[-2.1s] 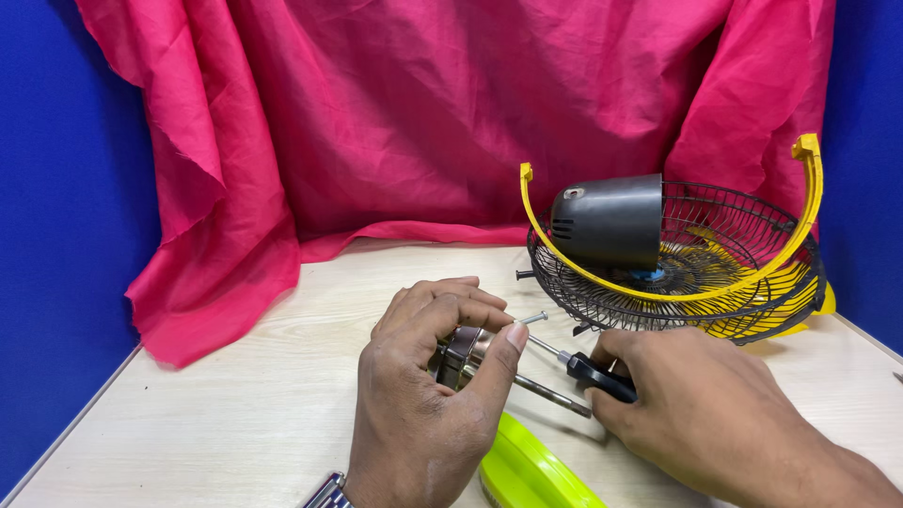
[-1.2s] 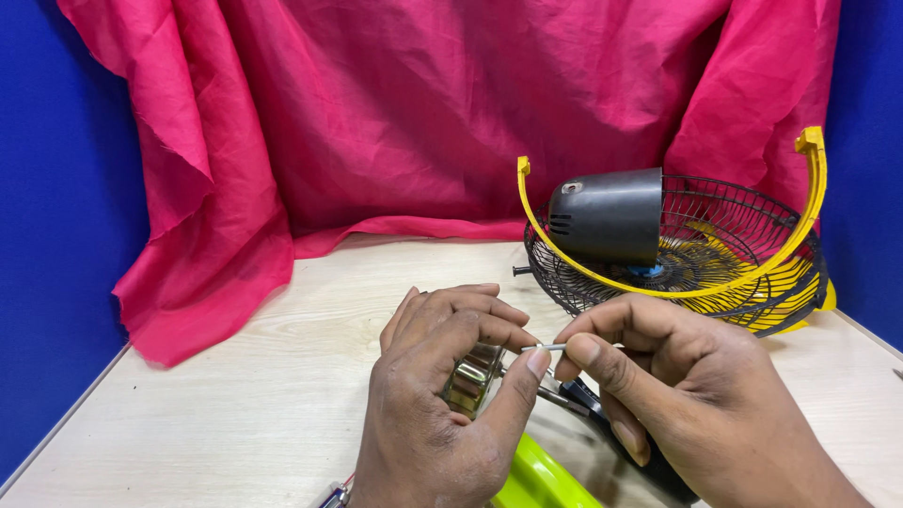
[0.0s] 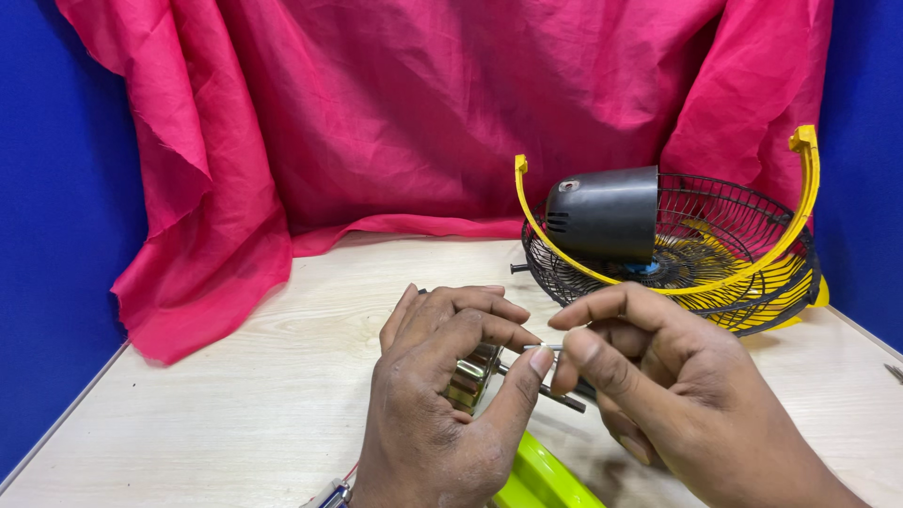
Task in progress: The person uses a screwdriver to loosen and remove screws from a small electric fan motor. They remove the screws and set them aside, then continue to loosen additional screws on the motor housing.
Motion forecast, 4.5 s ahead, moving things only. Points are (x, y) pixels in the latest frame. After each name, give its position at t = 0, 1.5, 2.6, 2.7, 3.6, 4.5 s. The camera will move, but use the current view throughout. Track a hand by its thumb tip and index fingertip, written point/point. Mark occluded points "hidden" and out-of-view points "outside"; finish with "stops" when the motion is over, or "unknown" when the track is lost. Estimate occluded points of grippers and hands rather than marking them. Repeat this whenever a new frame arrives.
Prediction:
metal fan motor: (473, 375) (469, 361) (466, 349) stops
black-handled screwdriver: (584, 389) (584, 389) (611, 385) (609, 384) (616, 390) (637, 388)
silver screw: (547, 347) (884, 370) hidden hidden hidden hidden
silver screw: hidden hidden hidden hidden (439, 345) (470, 341)
left hand: (541, 367)/(529, 353) (498, 352)/(501, 327) (430, 280)/(431, 314) (446, 288)/(445, 312) (409, 345)/(414, 308) (439, 347)/(440, 324)
right hand: (592, 353)/(574, 328) (878, 371)/(882, 395) (642, 443)/(655, 395) (633, 436)/(643, 393) (655, 445)/(641, 394) (697, 435)/(683, 390)

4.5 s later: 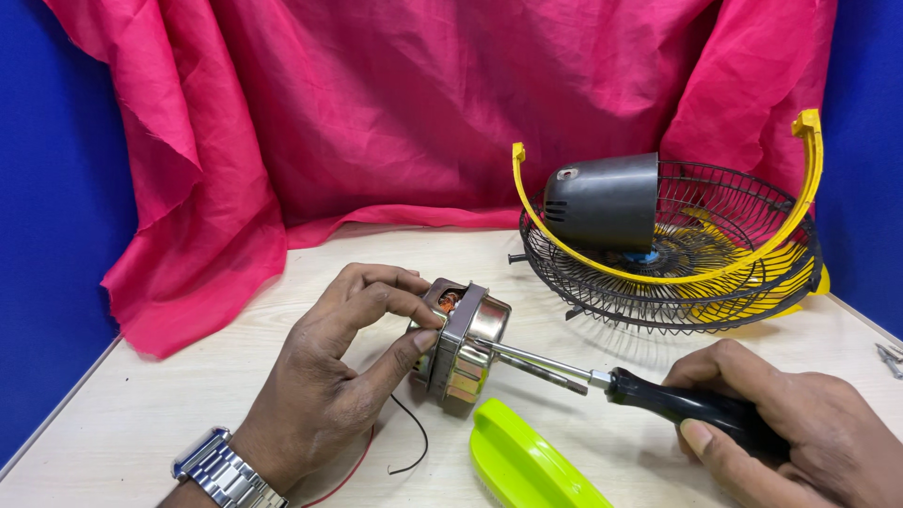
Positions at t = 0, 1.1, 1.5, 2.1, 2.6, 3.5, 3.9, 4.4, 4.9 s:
metal fan motor: (457, 346) (458, 343) (459, 342) (462, 339) (463, 338) (466, 334) (472, 336) stops
left hand: (427, 344)/(428, 320) (428, 337)/(433, 315) (428, 337)/(433, 317) (428, 335)/(433, 315) (428, 336)/(436, 314) (436, 334)/(441, 315) (441, 337)/(442, 320) stops
right hand: (697, 432)/(684, 386) (683, 429)/(671, 381) (682, 432)/(670, 383) (682, 455)/(682, 382) (658, 445)/(664, 373) (658, 426)/(643, 387) (649, 421)/(641, 374) (660, 424)/(656, 386) (659, 420)/(649, 389)

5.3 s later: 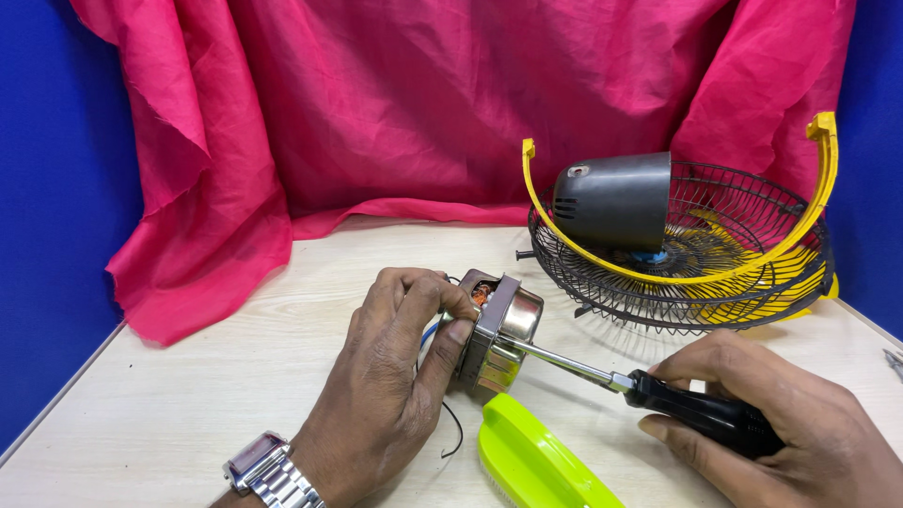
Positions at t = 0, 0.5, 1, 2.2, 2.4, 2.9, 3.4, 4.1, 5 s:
left hand: (460, 328)/(464, 306) (458, 325)/(460, 306) (454, 319)/(462, 304) (466, 313)/(500, 292) (459, 304)/(492, 296) (456, 307)/(486, 297) (459, 315)/(486, 300) (456, 329)/(488, 298) (445, 315)/(487, 294)
right hand: (657, 425)/(660, 378) (669, 432)/(665, 381) (672, 415)/(653, 382) (674, 427)/(664, 394) (673, 420)/(664, 394) (672, 424)/(663, 392) (673, 435)/(677, 390) (670, 423)/(666, 390) (667, 430)/(664, 394)

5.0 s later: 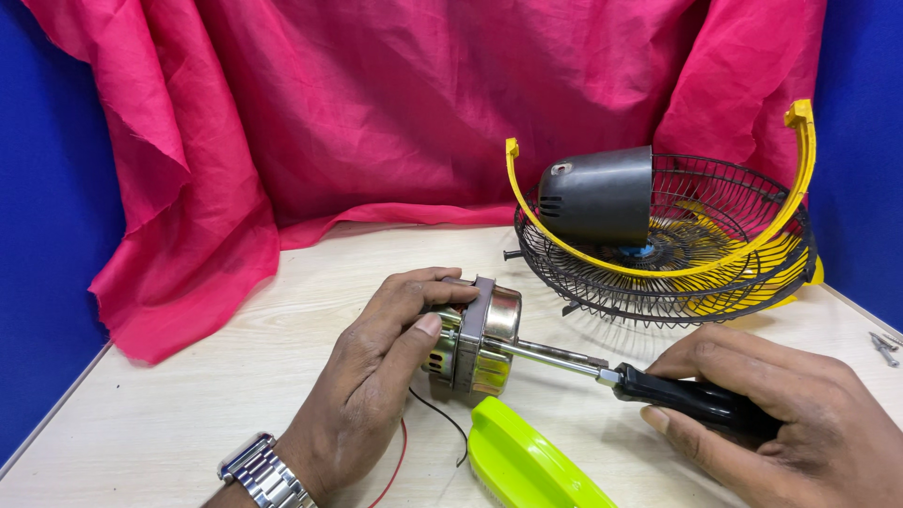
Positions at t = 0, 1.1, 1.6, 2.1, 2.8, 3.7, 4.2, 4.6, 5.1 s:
black-handled screwdriver: (632, 384) (637, 383) (642, 376) (641, 379) (687, 354) (565, 431) stops
left hand: (430, 319)/(472, 295) (437, 325)/(472, 299) (445, 335)/(471, 298) (442, 323)/(468, 300) (445, 340)/(471, 303) (436, 312)/(468, 300) (447, 314)/(472, 302) stops
right hand: (659, 421)/(654, 385) (669, 420)/(663, 380) (681, 407)/(669, 370) (679, 407)/(668, 372) (672, 415)/(673, 358) (577, 437)/(498, 342) (579, 441)/(501, 334) (583, 443)/(501, 334) (575, 434)/(500, 336)

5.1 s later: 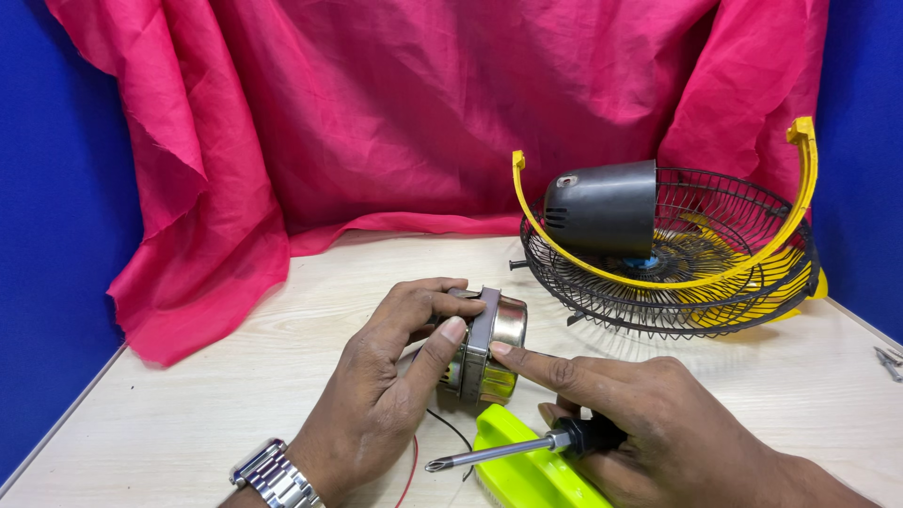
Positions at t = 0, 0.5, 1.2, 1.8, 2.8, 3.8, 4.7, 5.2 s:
left hand: (457, 328)/(479, 310) (454, 325)/(479, 309) (444, 344)/(479, 313) (445, 350)/(477, 313) (441, 313)/(480, 305) (457, 324)/(479, 308) (448, 326)/(473, 308) (452, 335)/(475, 305)

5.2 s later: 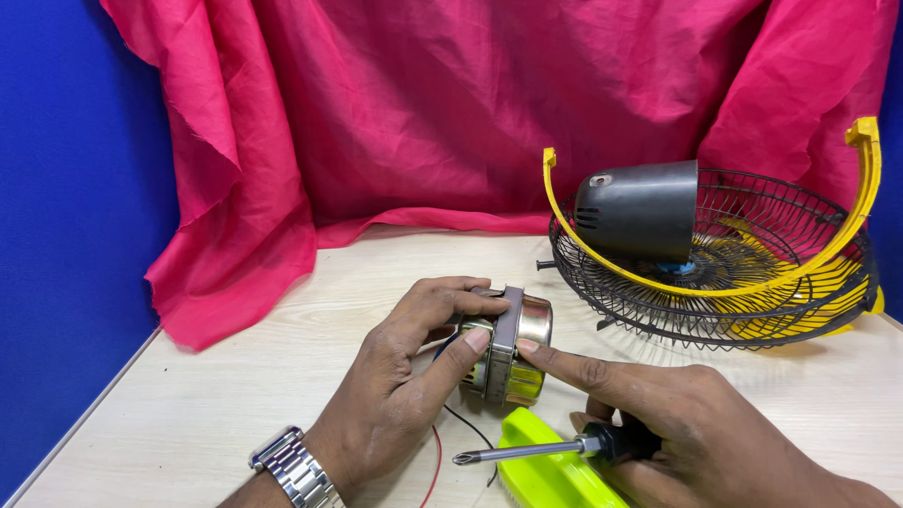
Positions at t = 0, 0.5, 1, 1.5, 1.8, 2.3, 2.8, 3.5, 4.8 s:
black-handled screwdriver: (600, 442) (602, 442) (603, 442) (602, 443) (601, 441) (603, 437) (603, 439) (603, 438) (595, 388)
left hand: (481, 336)/(504, 307) (478, 329)/(504, 307) (479, 340)/(508, 308) (474, 322)/(504, 307) (473, 334)/(502, 308) (480, 326)/(504, 307) (483, 320)/(487, 281) (468, 338)/(489, 295) (477, 357)/(476, 331)
right hand: (620, 458)/(547, 353) (621, 459)/(547, 350) (618, 457)/(550, 347) (617, 458)/(547, 350) (618, 457)/(545, 348) (621, 456)/(546, 347) (619, 458)/(536, 344) (625, 457)/(546, 345) (577, 400)/(548, 329)

